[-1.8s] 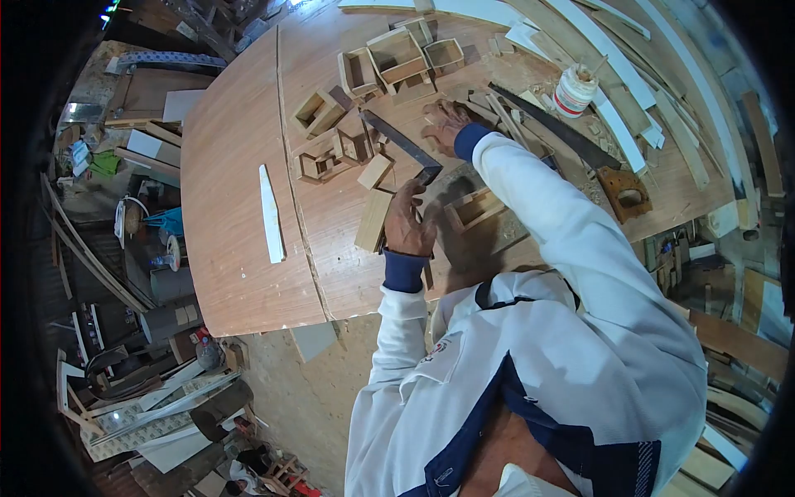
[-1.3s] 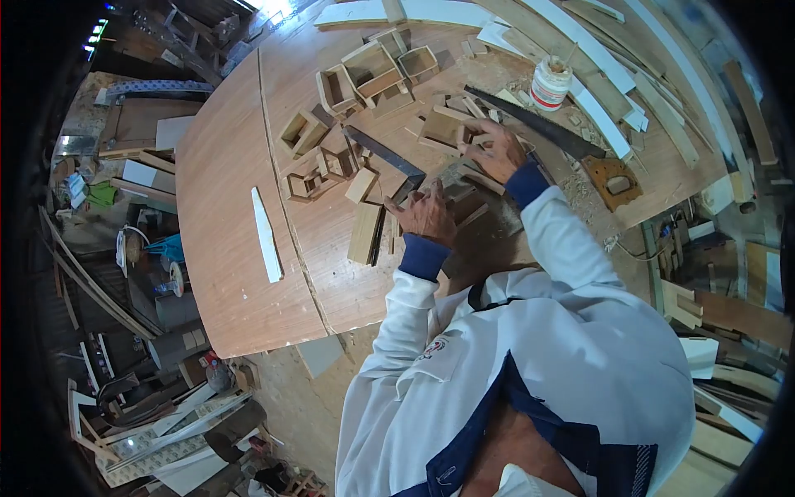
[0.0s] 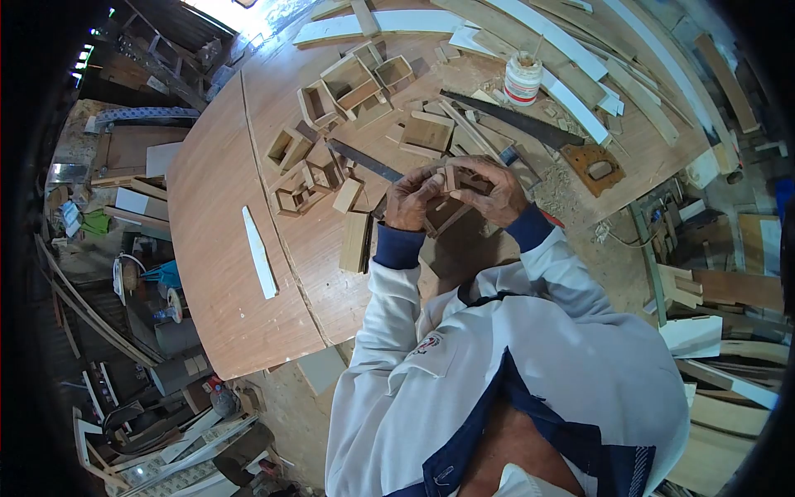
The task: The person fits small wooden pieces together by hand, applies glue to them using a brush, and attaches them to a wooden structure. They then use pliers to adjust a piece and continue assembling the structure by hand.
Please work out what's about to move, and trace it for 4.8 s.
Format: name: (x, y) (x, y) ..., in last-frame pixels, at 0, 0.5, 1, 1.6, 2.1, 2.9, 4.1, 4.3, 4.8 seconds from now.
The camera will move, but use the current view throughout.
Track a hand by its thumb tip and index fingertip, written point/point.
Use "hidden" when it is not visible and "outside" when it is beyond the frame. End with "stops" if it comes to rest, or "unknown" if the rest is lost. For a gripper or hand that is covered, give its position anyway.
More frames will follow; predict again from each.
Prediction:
small wooden piece: (450, 179) (451, 182) (452, 183) (455, 181) (452, 179) (459, 165) (467, 171) stops
left hand: (436, 178)/(442, 170) (440, 179)/(445, 172) (443, 180)/(446, 175) (457, 193)/(440, 165) (450, 185)/(432, 159) (437, 163)/(437, 160) (460, 172)/(464, 161) (456, 170)/(461, 167) (461, 172)/(463, 171)
right hand: (458, 196)/(455, 165) (461, 196)/(456, 167) (459, 198)/(455, 168) (471, 177)/(464, 172) (462, 197)/(454, 169) (467, 176)/(460, 145) (528, 38)/(538, 41) stops

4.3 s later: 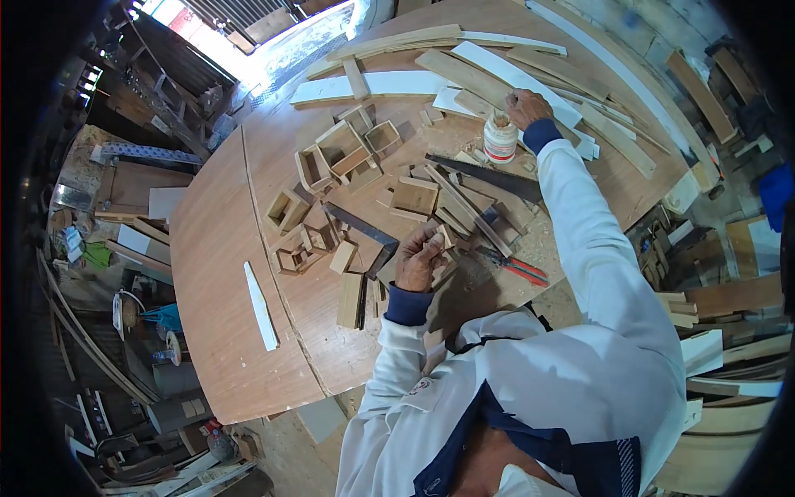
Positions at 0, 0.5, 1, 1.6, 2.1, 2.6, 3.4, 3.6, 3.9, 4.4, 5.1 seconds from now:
thin wooden glue applicator stick: (509, 107) (510, 108) (532, 98) (504, 203) (484, 238) (491, 225) (494, 230) (485, 228) (488, 236) stops
left hand: (438, 236)/(442, 233) (442, 237)/(445, 236) (444, 238)/(445, 232) (431, 229)/(433, 219) (433, 232)/(438, 225) (438, 232)/(445, 228) stops
right hand: (507, 95)/(513, 99) (507, 100)/(508, 102) (552, 67)/(554, 73) (544, 226)/(538, 222) (520, 255)/(517, 247) (527, 246)/(522, 236) (531, 243)/(523, 238) (521, 244)/(516, 235) (516, 248)/(512, 237) (524, 249)/(520, 237) (528, 247)/(523, 233)

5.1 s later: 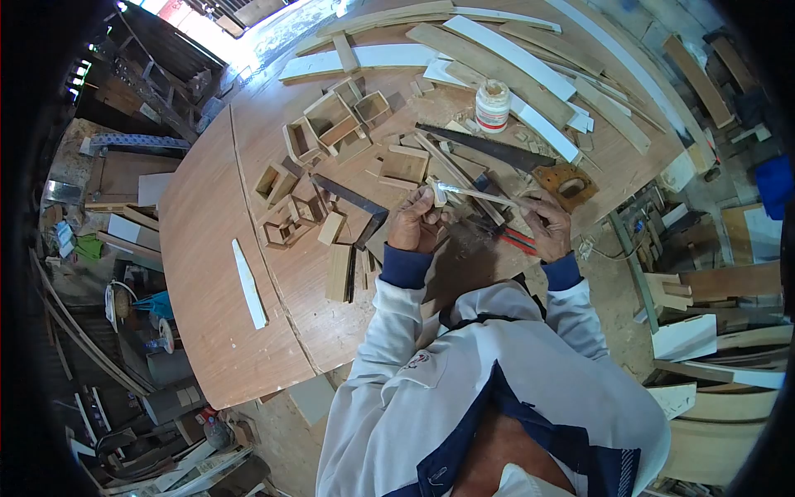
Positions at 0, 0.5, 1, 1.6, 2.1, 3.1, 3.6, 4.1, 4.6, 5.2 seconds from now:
thin wooden glue applicator stick: (482, 195) (499, 182) (485, 194) (487, 188) (538, 88) (500, 73) (540, 111) (494, 183) (487, 193) (489, 187)
small wooden piece: (439, 194) (442, 196) (439, 195) (441, 196) (448, 203) (448, 207) (446, 192) (446, 192) (443, 197) (443, 198)
right hand: (522, 211)/(517, 197) (545, 196)/(537, 184) (526, 209)/(519, 194) (523, 207)/(515, 192) (562, 97)/(562, 88) (507, 68)/(505, 59) (574, 122)/(569, 111) (535, 198)/(531, 189) (529, 207)/(525, 199) (529, 202)/(527, 192)

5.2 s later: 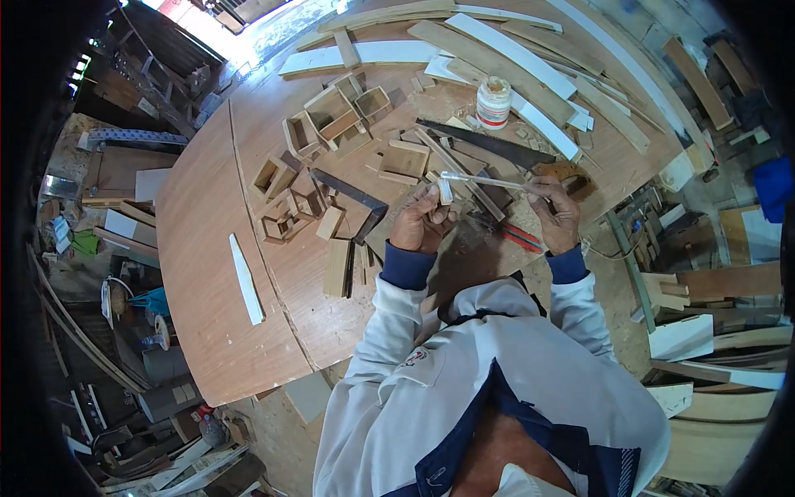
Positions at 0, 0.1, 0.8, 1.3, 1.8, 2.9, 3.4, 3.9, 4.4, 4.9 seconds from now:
thin wooden glue applicator stick: (491, 181) (489, 192) (488, 211) (533, 83) (504, 77) stops
small wooden piece: (445, 191) (445, 191) (441, 190) (442, 206) (440, 214) (361, 260) (393, 260) (396, 253) stops
left hand: (433, 193)/(440, 188) (434, 187)/(439, 190) (428, 196)/(436, 191) (431, 203)/(434, 196) (438, 224)/(435, 208) (383, 270)/(356, 240) (409, 270)/(385, 247) (411, 266)/(387, 242) (413, 265)/(392, 242) (413, 266)/(393, 244)
right hand: (530, 197)/(528, 187) (530, 202)/(526, 194) (528, 214)/(525, 206) (562, 91)/(562, 86) (509, 69)/(509, 67) (441, 240)/(436, 232) (431, 246)/(426, 238) (429, 249)/(414, 235) stops

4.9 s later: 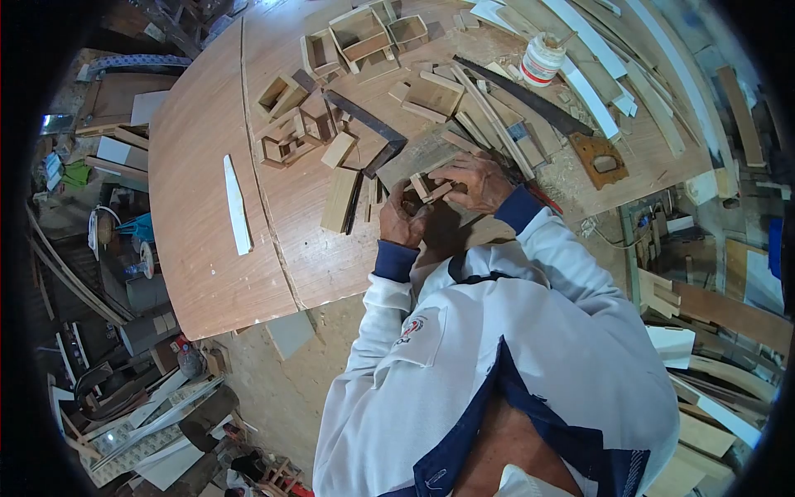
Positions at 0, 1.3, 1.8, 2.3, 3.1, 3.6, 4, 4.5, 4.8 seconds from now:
thin wooden glue applicator stick: (566, 40) (566, 40) (566, 40) (566, 40) (565, 37) (616, 43) (633, 117) (564, 115) (531, 102)
small wooden piece: (373, 191) (373, 191) (373, 191) (376, 185) (381, 174) (393, 140) (386, 116) (400, 117) (417, 116)
left hand: (427, 210)/(409, 182) (429, 209)/(413, 184) (429, 207)/(412, 183) (389, 197)/(384, 182) (381, 173)/(390, 173) (387, 131)/(399, 137) (390, 113)/(395, 108) (394, 115)/(403, 98) (412, 119)/(416, 95)
right hand: (448, 198)/(435, 176) (453, 191)/(442, 176) (453, 191)/(441, 174) (576, 87)/(575, 79) (569, 23)/(572, 27) (662, 62)/(659, 61) (644, 143)/(637, 134) (573, 158)/(568, 142) (556, 154)/(545, 151)

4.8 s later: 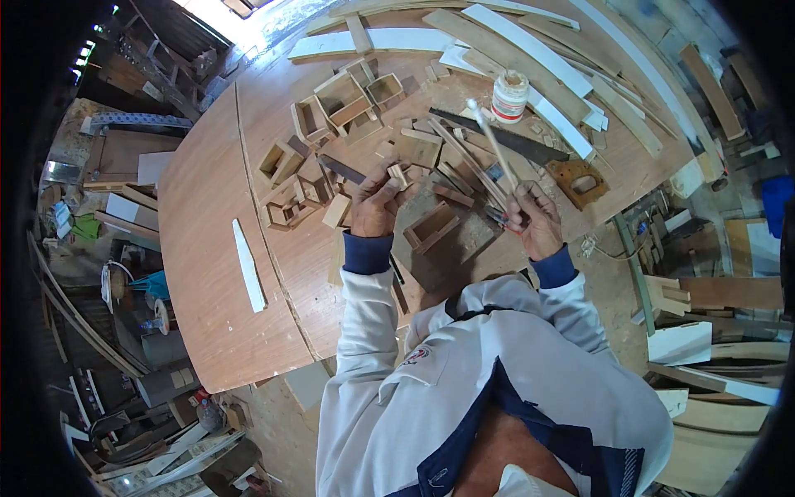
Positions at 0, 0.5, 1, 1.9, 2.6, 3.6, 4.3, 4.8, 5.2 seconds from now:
thin wooden glue applicator stick: (494, 147) (467, 172) (453, 187) (457, 191) (462, 206) (463, 179) (541, 104) (534, 69) (522, 71)
small wooden piece: (399, 175) (405, 176) (411, 174) (416, 179) (420, 185) (427, 188) (425, 193) (401, 205) (405, 202)
left hand: (393, 180)/(395, 157) (402, 180)/(398, 162) (398, 174)/(403, 162) (400, 181)/(406, 171) (404, 183)/(413, 176) (413, 187)/(422, 181) (413, 193)/(418, 182) (407, 203)/(399, 185) (409, 209)/(401, 183)
right hand: (525, 189)/(515, 188) (506, 200)/(498, 196) (487, 210)/(479, 196) (500, 206)/(490, 201) (505, 211)/(495, 208) (505, 194)/(496, 188) (570, 137)/(568, 131) (550, 62)/(551, 61) (529, 70)/(526, 59)

